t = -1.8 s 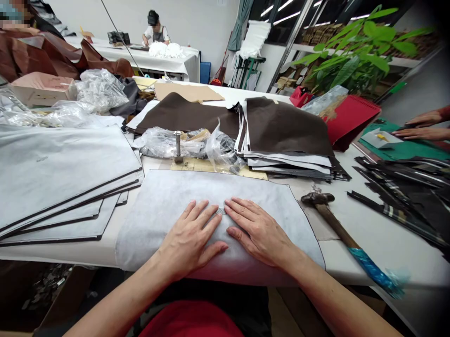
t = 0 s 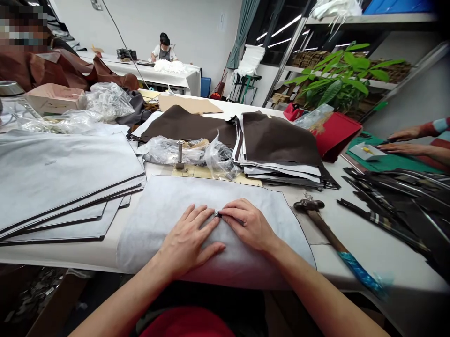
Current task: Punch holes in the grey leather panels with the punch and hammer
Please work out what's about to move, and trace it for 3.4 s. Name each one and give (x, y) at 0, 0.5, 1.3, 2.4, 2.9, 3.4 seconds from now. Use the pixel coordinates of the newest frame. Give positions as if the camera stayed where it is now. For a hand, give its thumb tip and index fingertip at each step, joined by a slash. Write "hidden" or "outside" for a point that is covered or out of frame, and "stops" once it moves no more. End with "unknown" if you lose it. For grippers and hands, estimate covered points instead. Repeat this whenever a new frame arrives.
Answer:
hammer with blue-wrapped handle: (335, 242) (335, 242) (335, 242) (346, 245) (347, 252) (347, 272)
metal punch: (180, 154) (180, 154) (231, 197) (225, 202) (225, 199) (223, 205)
left hand: (223, 246)/(221, 219) (224, 246)/(221, 219) (224, 246)/(221, 219) (222, 215)/(218, 219) stops
right hand: (226, 217)/(217, 213) (225, 206)/(218, 201) (228, 210)/(223, 207) (329, 227)/(329, 225) unknown

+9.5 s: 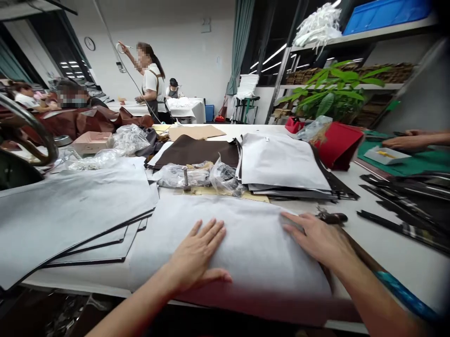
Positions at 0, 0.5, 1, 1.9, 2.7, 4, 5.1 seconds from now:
grey leather panel: (232, 251) (223, 249) stops
left hand: (233, 286)/(228, 232) (224, 251)/(229, 230) (222, 240)/(227, 234) (226, 261)/(222, 235) stops
right hand: (287, 221)/(282, 214) (184, 175)/(187, 173) (182, 169)/(187, 170) (228, 234)/(221, 234) (226, 232)/(216, 229) (227, 232)/(218, 228) (225, 238)/(216, 230)

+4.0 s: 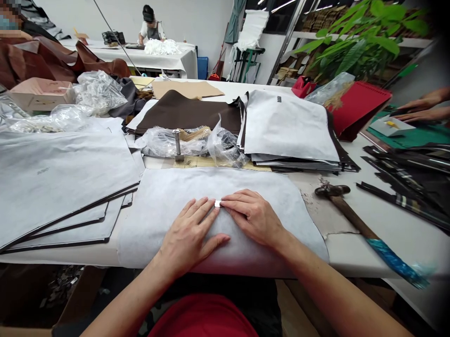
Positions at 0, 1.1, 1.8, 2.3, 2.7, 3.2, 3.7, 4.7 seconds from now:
metal punch: (178, 146) (178, 146) (178, 146) (178, 146) (178, 146) (178, 146) (178, 146) (227, 162)
small black patch: hidden hidden hidden hidden (236, 137) (219, 204) stops
right hand: (229, 208)/(218, 203) (227, 215)/(216, 206) (222, 149)/(226, 150) (222, 144)/(225, 145) (230, 139)/(231, 138) (224, 207)/(220, 205) (224, 207)/(217, 205) (216, 178)/(214, 176)

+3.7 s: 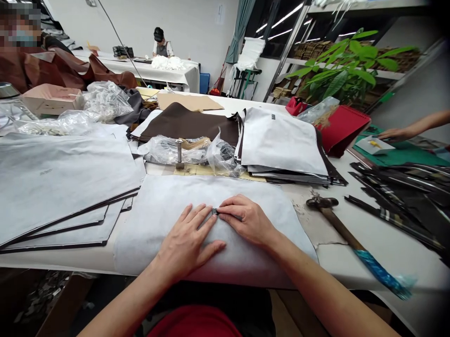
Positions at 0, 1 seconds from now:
metal punch: (179, 154) (224, 171)
right hand: (221, 214)/(215, 212) (215, 186)/(212, 184)

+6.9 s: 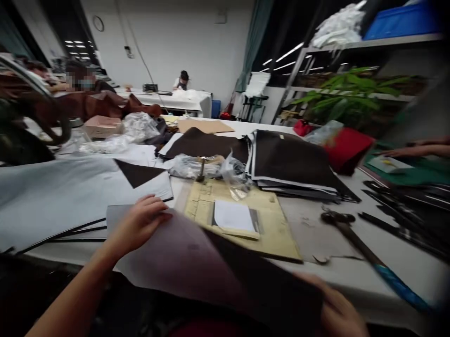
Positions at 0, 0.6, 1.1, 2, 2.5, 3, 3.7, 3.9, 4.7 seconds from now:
grey leather panel: (207, 267) (238, 236) (226, 232) stops
small silver metal plate: hidden hidden hidden hidden (216, 146) (231, 217) stops
left hand: (167, 209)/(167, 214) (242, 269)/(237, 221) (229, 232)/(234, 218) (238, 258)/(233, 223) (239, 254)/(233, 223) (235, 249)/(231, 224) stops
right hand: (297, 304)/(287, 288) (258, 185)/(250, 180) (189, 166)/(193, 167) (204, 150)/(205, 152) (217, 144)/(215, 146) (239, 222)/(230, 219) stops

